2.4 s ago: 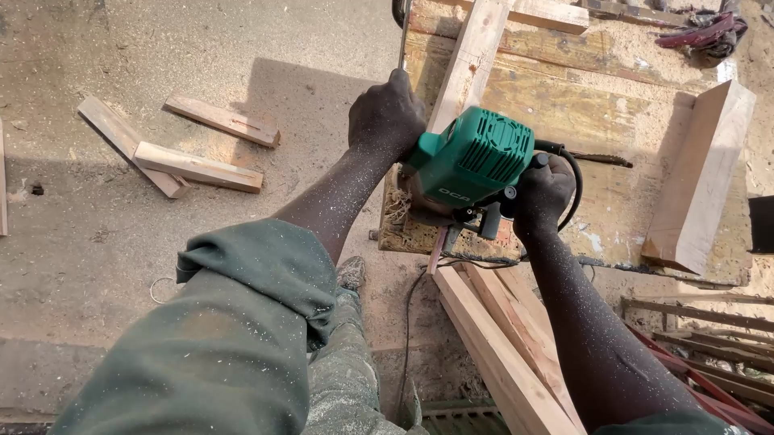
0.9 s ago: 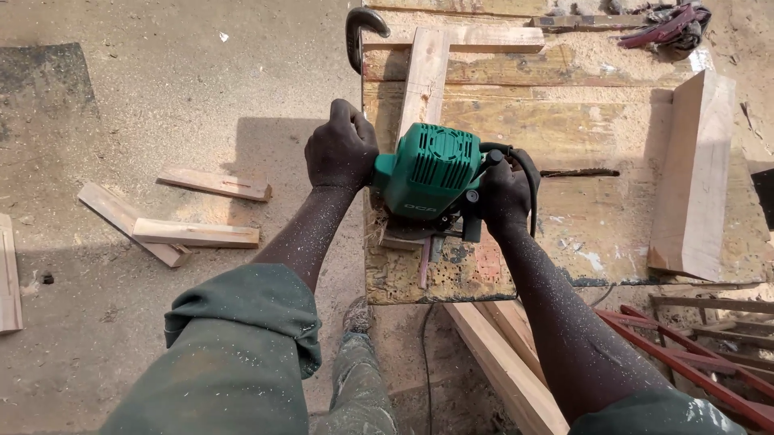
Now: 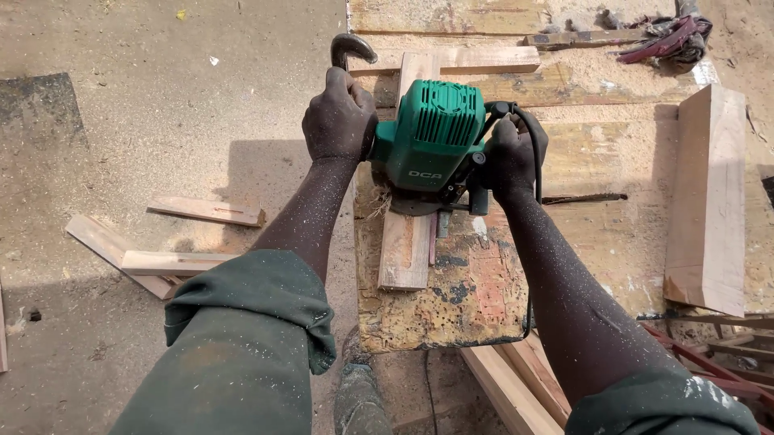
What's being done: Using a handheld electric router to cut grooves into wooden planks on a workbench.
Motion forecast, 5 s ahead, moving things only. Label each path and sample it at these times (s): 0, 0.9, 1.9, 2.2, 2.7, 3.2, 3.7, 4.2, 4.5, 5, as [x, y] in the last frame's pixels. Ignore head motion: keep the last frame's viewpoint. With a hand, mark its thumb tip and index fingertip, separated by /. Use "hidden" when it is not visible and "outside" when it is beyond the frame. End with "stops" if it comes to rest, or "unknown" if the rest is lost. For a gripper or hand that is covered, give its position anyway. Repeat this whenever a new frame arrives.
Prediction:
green electric router: [431, 143] [438, 87] [449, 74] [445, 70] [454, 52] [416, 160] [460, 154] [463, 172] [458, 234] [449, 245]
grooved wooden plank: [408, 224] [408, 224] [408, 224] [408, 224] [408, 224] [408, 224] [407, 200] [407, 176] stops
left hand: [351, 92]/[351, 94] [356, 31]/[355, 35] [361, 22]/[351, 8] [356, 23]/[349, 6] [366, 4]/outside [288, 104]/[299, 106] [392, 293]/[382, 296] [348, 140]/[348, 146] [353, 183]/[350, 214] [346, 203]/[348, 207]
right hand: [504, 127]/[500, 134] [512, 73]/[518, 89] [494, 72]/[491, 78] [491, 68]/[491, 80] [504, 56]/[502, 60] [468, 167]/[469, 164] [517, 143]/[525, 145] [531, 147]/[530, 147] [529, 215]/[540, 230] [537, 252]/[550, 253]

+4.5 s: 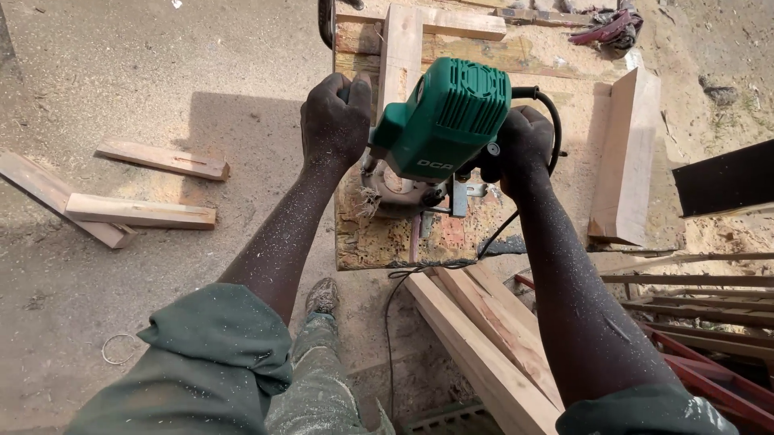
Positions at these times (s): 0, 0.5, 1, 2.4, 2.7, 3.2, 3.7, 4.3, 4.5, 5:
green electric router: [441, 127] [431, 145] [425, 151] [412, 152] [408, 166] [408, 135] [424, 58] [429, 39] [437, 8] [436, 43]
left hand: [360, 73]/[354, 104] [345, 106]/[346, 111] [344, 122]/[343, 122] [344, 107]/[340, 104] [338, 127]/[333, 128] [348, 87]/[339, 89] [356, 8]/[353, 7] outside outside outside
right hand: [496, 115]/[503, 127] [499, 149]/[509, 146] [500, 148]/[497, 151] [479, 141]/[460, 132] [473, 152]/[459, 155] [477, 118]/[466, 114] [490, 50]/[479, 46] [495, 23]/[489, 27] [496, 5]/[490, 16] [491, 51]/[490, 68]

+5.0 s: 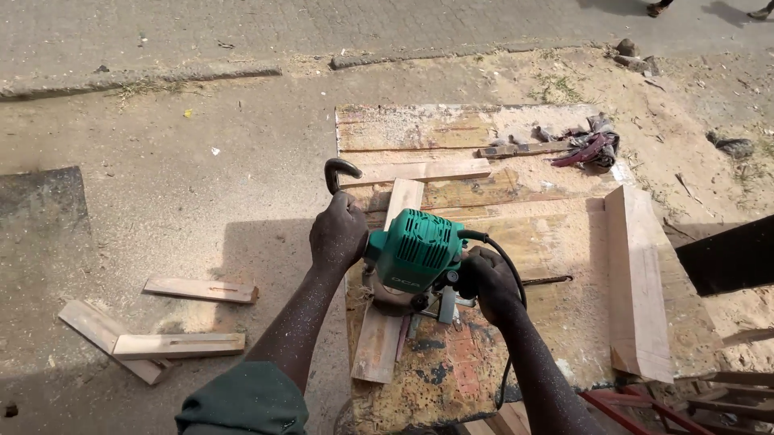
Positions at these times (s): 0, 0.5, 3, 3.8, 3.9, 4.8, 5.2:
green electric router: [414, 256] [464, 296] [538, 352] [520, 360] [530, 363] [462, 308] [471, 280]
thick pale wooden plank: [641, 282] [641, 282] [563, 203] [397, 282] [407, 274] [416, 254] [416, 254]
left hand: [350, 204]/[356, 209] [362, 288]/[355, 293] [614, 194]/[602, 200] [429, 276]/[383, 248] [440, 275]/[392, 240] [358, 279]/[380, 301] [389, 233]/[394, 259]
right hand: [462, 256]/[464, 269] [519, 297]/[521, 311] [517, 340]/[533, 358] [554, 357]/[567, 374] [577, 368]/[583, 384] [508, 265]/[513, 288] [522, 253]/[522, 271]

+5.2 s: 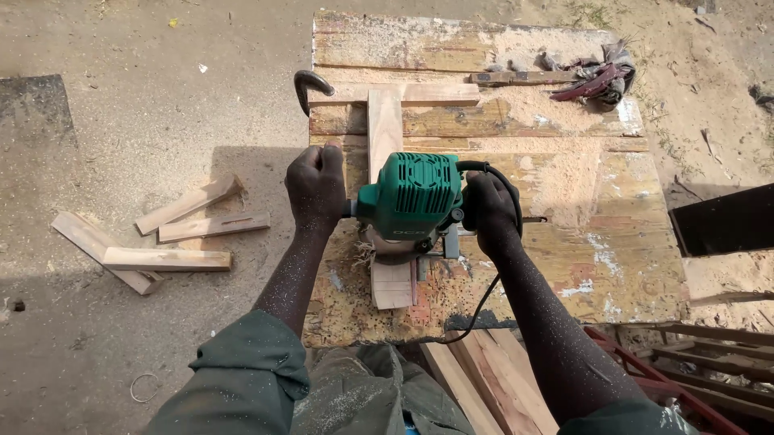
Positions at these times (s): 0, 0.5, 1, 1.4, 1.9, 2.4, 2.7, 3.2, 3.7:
green electric router: [411, 199] [393, 208] [409, 201] [387, 198] [375, 196] [377, 198] [378, 201] [380, 192] [384, 181]
left hand: [327, 142]/[332, 171] [313, 169]/[322, 193] [357, 260]/[349, 261] [247, 183]/[254, 181] [304, 151]/[308, 158] [305, 160]/[310, 165] [304, 168]/[310, 172] [308, 159]/[313, 161] [316, 146]/[312, 134]
right hand: [469, 174]/[467, 194] [448, 185]/[448, 199] [459, 188]/[458, 197] [443, 191]/[441, 199] [431, 181]/[430, 192] [432, 190]/[429, 201] [429, 197]/[431, 205] [434, 188]/[432, 195] [413, 182]/[421, 196]

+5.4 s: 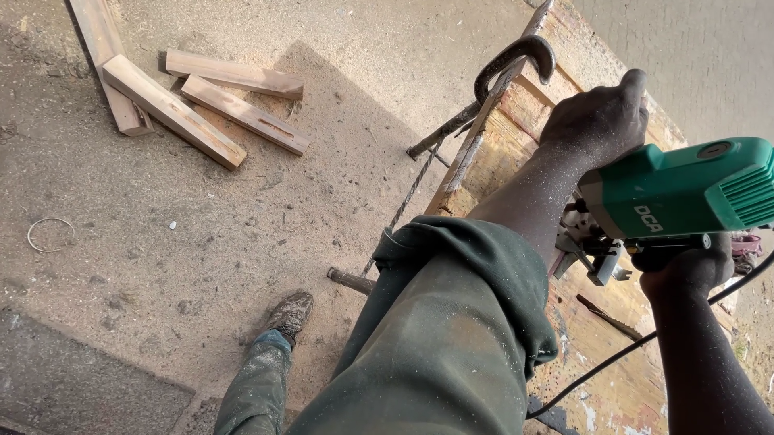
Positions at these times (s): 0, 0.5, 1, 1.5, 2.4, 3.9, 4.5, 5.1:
green electric router: [671, 193] [674, 186] [682, 182] [690, 196] [647, 344] [626, 290] [646, 251] [650, 218]
left hand: [637, 105]/[629, 108] [642, 101]/[639, 88] [637, 99]/[628, 114] [645, 98]/[641, 99] [580, 220]/[580, 220] [580, 186]/[581, 183] [606, 153]/[604, 150] [616, 132]/[617, 106]
right hand: [705, 221]/[694, 219] [712, 215]/[696, 207] [714, 209]/[706, 208] [730, 227]/[725, 240] [689, 378]/[685, 371] [678, 324]/[682, 325] [690, 280]/[695, 292] [694, 251]/[702, 268]

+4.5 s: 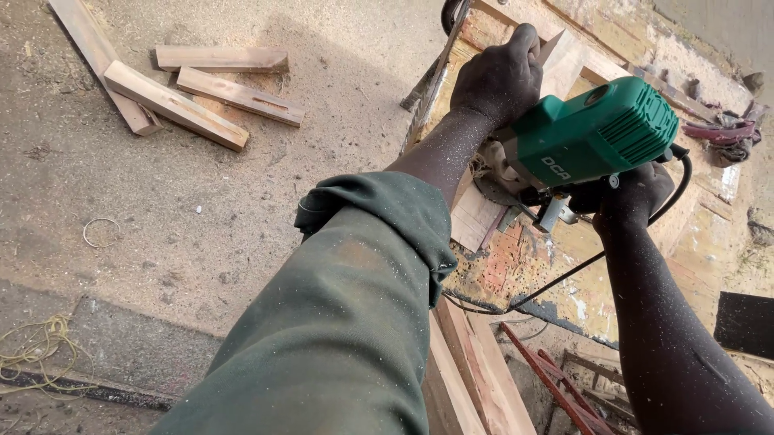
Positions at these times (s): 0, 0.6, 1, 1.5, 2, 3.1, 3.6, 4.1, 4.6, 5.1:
green electric router: [580, 139] [595, 112] [599, 100] [594, 99] [602, 95] [605, 117] [566, 197] [575, 194] [581, 192] [598, 181]
left hand: [531, 57]/[530, 56] [552, 38]/[549, 12] [532, 15]/[522, 35] [570, 27]/[566, 22] [562, 11]/[555, 25] [555, 29]/[552, 33] [506, 98]/[509, 105] [510, 97]/[513, 103] [534, 106]/[530, 103] [535, 97]/[531, 77]
right hand: [626, 158]/[628, 167] [641, 135]/[647, 149] [641, 116]/[651, 136] [644, 112]/[640, 110] [650, 110]/[643, 98] [656, 149]/[657, 151] [622, 229]/[622, 227] [632, 215]/[640, 227] [635, 214]/[630, 210] [667, 231]/[690, 211]

